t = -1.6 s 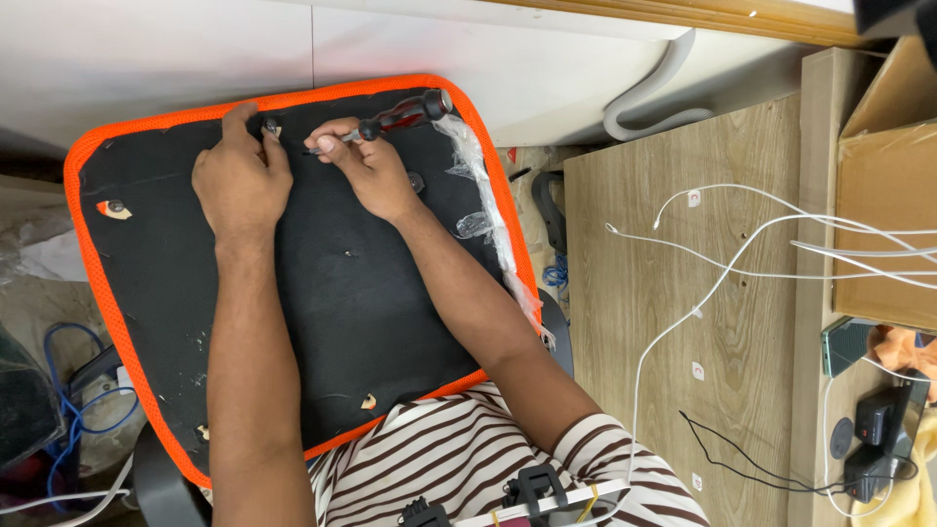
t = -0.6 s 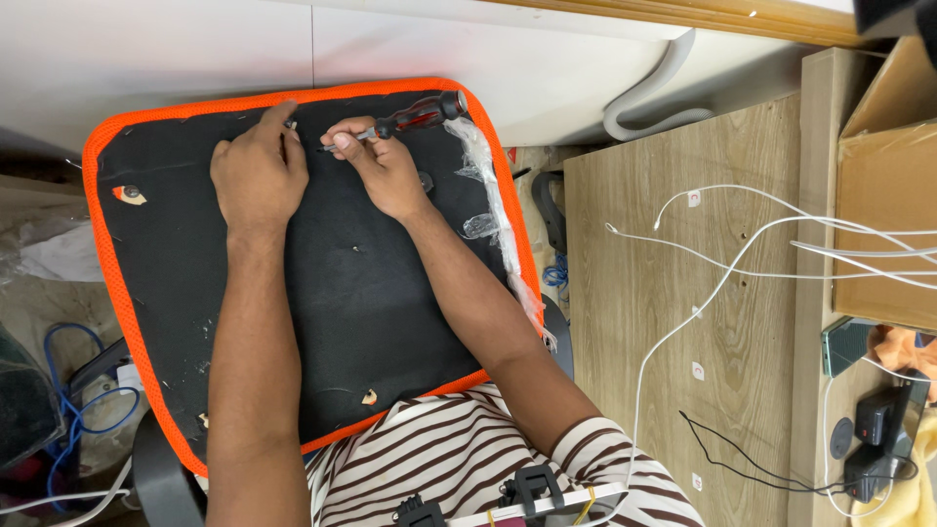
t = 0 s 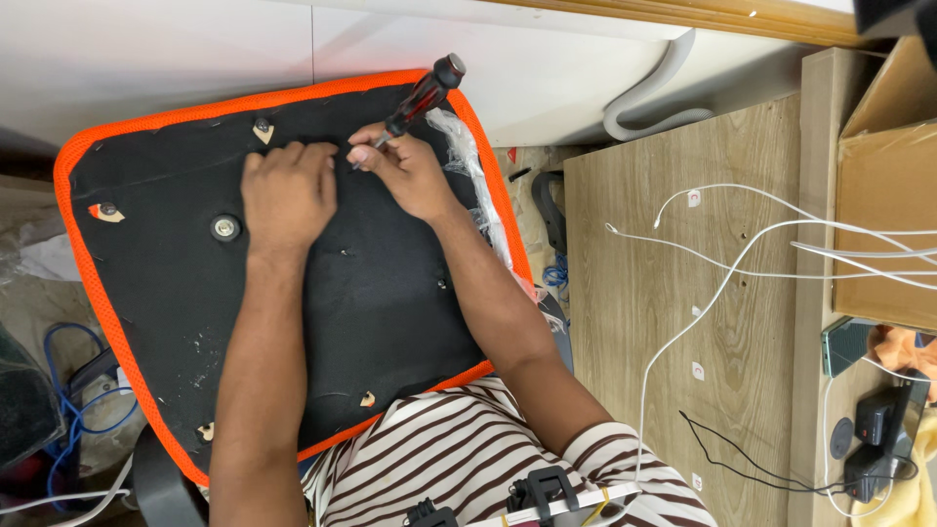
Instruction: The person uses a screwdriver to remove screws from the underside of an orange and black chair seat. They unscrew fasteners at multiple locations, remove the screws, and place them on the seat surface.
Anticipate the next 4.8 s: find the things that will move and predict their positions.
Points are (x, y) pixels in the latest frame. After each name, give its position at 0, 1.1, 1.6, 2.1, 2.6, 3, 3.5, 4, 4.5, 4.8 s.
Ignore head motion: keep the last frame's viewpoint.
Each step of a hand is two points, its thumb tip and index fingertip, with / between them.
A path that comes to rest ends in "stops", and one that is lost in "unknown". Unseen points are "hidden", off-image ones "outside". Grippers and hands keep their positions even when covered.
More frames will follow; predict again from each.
orange and black chair seat: (296, 261) (290, 269) (293, 270) (306, 278) (296, 280) stops
red and black screwdriver: (406, 114) (424, 138) (433, 159) (452, 176) (440, 171) (435, 160) (439, 158) (434, 163) (446, 173) (437, 164)
left hand: (327, 160)/(329, 149) (400, 194)/(382, 186) (406, 185)/(394, 189) (419, 198)/(409, 194) (414, 205)/(403, 179) (417, 207)/(394, 196) (414, 203)/(394, 187) (412, 196)/(394, 197) (415, 202)/(395, 192) (400, 205)/(391, 202)
right hand: (360, 153)/(354, 141) (394, 175)/(399, 159) (404, 185)/(411, 175) (425, 197)/(425, 186) (418, 193)/(414, 181) (413, 191)/(407, 177) (419, 184)/(408, 177) (416, 187)/(407, 174) (417, 193)/(420, 165) (417, 192)/(408, 176)

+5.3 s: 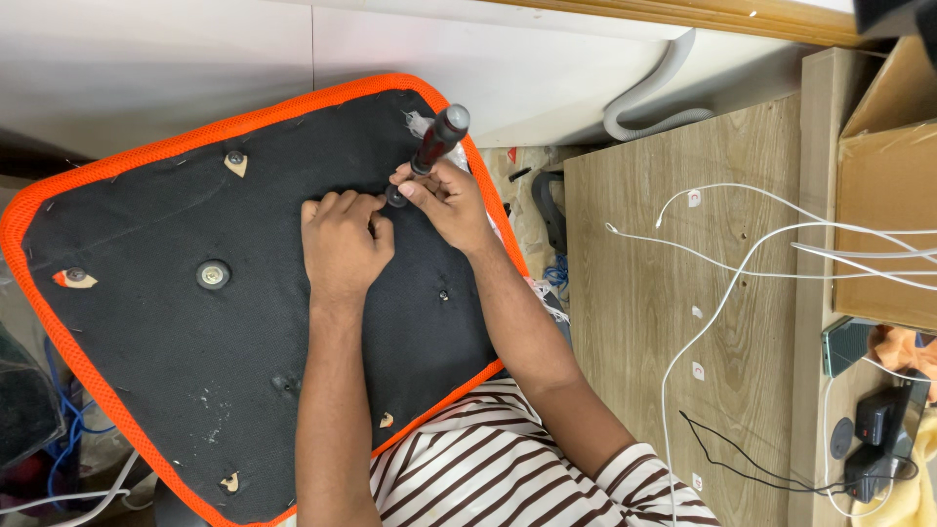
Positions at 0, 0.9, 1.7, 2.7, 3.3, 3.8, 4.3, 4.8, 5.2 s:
red and black screwdriver: (429, 152) (429, 154) (420, 149) (424, 163) (424, 153) (432, 148) (382, 176) (378, 183) (366, 180)
left hand: (376, 211)/(379, 202) (372, 213)/(380, 226) (370, 212)/(380, 201) (371, 211)/(377, 183) (371, 212)/(376, 187) (390, 213)/(382, 185) (382, 206)/(362, 198) (380, 199)/(352, 193) (365, 201)/(341, 195)
right hand: (407, 188)/(405, 174) (409, 184)/(397, 173) (408, 185)/(399, 166) (403, 188)/(400, 176) (409, 183)/(399, 171) (412, 187)/(404, 171) (380, 244)/(382, 239) (403, 213)/(402, 170) (398, 217)/(401, 167)

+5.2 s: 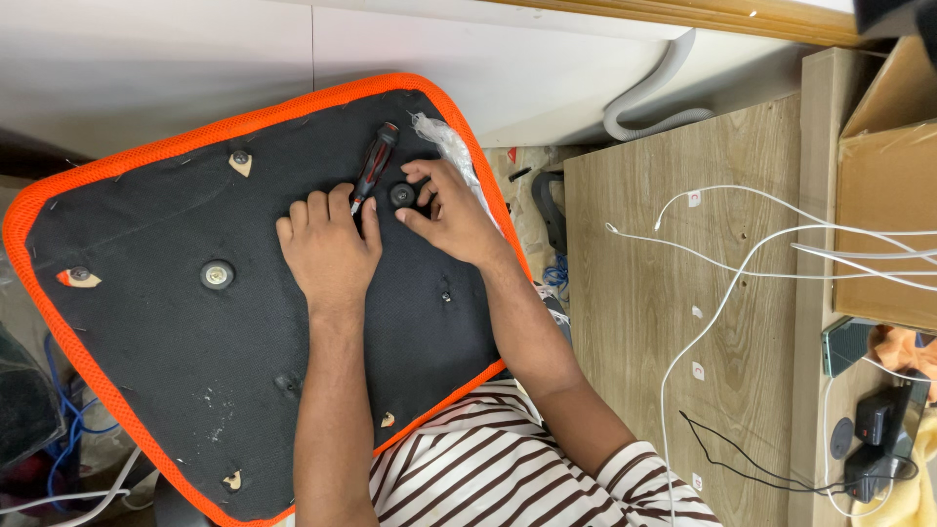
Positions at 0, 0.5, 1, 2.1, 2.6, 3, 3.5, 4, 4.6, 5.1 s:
red and black screwdriver: (367, 179) (369, 181) (385, 186) (382, 188) (384, 189) (388, 196) stops
black round plastic washer: (401, 195) (404, 198) (419, 200) (424, 206) (428, 207) (432, 208) (433, 204) (393, 225) (372, 222) (369, 224)
black screw: (401, 195) (404, 198) (419, 200) (424, 206) (428, 207) (431, 208) (427, 205) (385, 227) (372, 224) (370, 224)
left hand: (367, 199)/(343, 193) (369, 203)/(346, 195) (385, 206)/(365, 191) (379, 218)/(368, 194) (383, 220)/(374, 195) (383, 221)/(376, 197) (382, 222)/(375, 199) (405, 241)/(377, 218) (379, 233)/(369, 209) (371, 232)/(366, 208)
right hand: (400, 215)/(403, 165) (403, 216)/(397, 179) (418, 216)/(421, 181) (413, 221)/(424, 187) (425, 225)/(420, 192) (424, 226)/(421, 194) (431, 209)/(436, 193) (406, 220)/(400, 210) (394, 237)/(385, 211) (380, 246)/(372, 213)

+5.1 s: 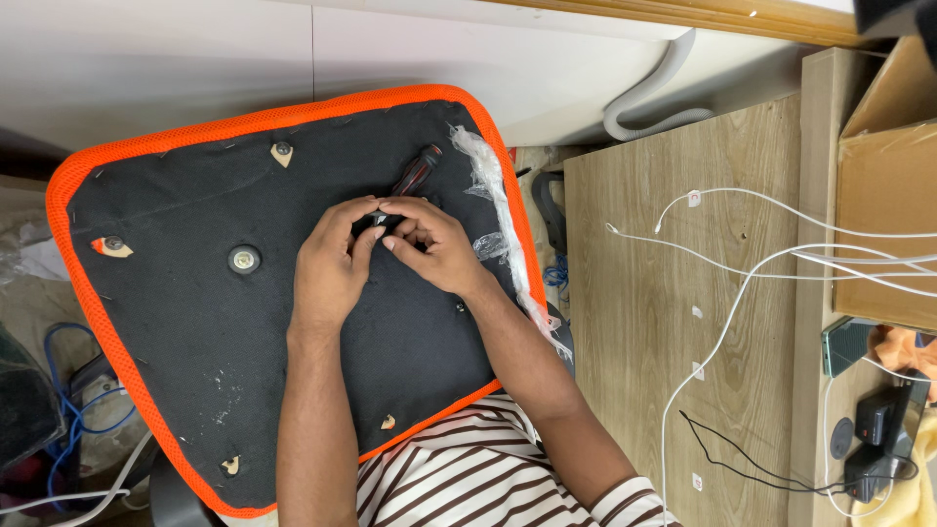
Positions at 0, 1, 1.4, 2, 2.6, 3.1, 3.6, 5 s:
red and black screwdriver: (398, 193) (398, 193) (394, 211) (386, 223) (382, 215) (372, 220) stops
black round plastic washer: (378, 220) (377, 215) (336, 214) (290, 215) (305, 215) (393, 236) stops
black screw: (379, 220) (382, 224) hidden hidden (357, 274) hidden hidden hidden
left hand: (380, 228)/(376, 203) (380, 224)/(376, 228) (341, 223)/(329, 195) (319, 219)/(291, 195) (330, 221)/(302, 196) (388, 243)/(393, 229) (388, 241)/(386, 218) (399, 248)/(393, 219)
right hand: (388, 242)/(381, 208) (387, 242)/(390, 234) (405, 227)/(392, 201) (392, 237)/(397, 211) (389, 232)/(401, 205) (387, 273)/(390, 224) (390, 249)/(393, 228) (393, 238)/(391, 231)

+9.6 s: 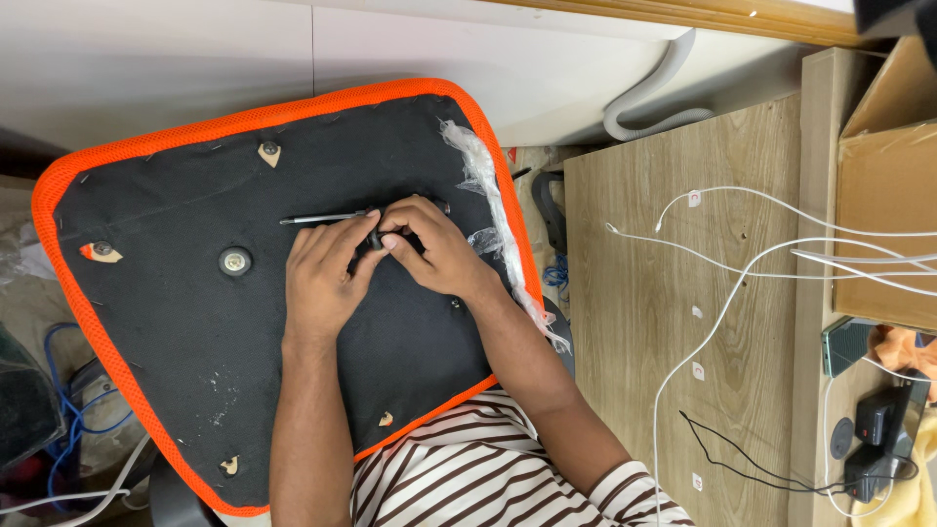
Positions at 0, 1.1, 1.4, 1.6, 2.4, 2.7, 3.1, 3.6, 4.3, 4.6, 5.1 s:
black round plastic washer: (375, 239) (390, 234) (375, 226) (369, 219) (368, 248) (366, 245) stops
black screw: hidden (387, 243) (378, 234) (371, 226) hidden hidden hidden hidden (372, 250) stops
left hand: (389, 247)/(376, 214) (388, 246)/(376, 228) (371, 234)/(368, 216) (363, 225)/(363, 208) (381, 247)/(374, 228) (380, 244)/(370, 230) (375, 238)/(365, 218) (371, 241)/(362, 227) stops
right hand: (385, 238)/(384, 226) (393, 248)/(385, 219) (384, 235)/(374, 210) (375, 240)/(369, 203) (380, 259)/(373, 240) (375, 253)/(370, 236) (376, 246)/(371, 229) stops

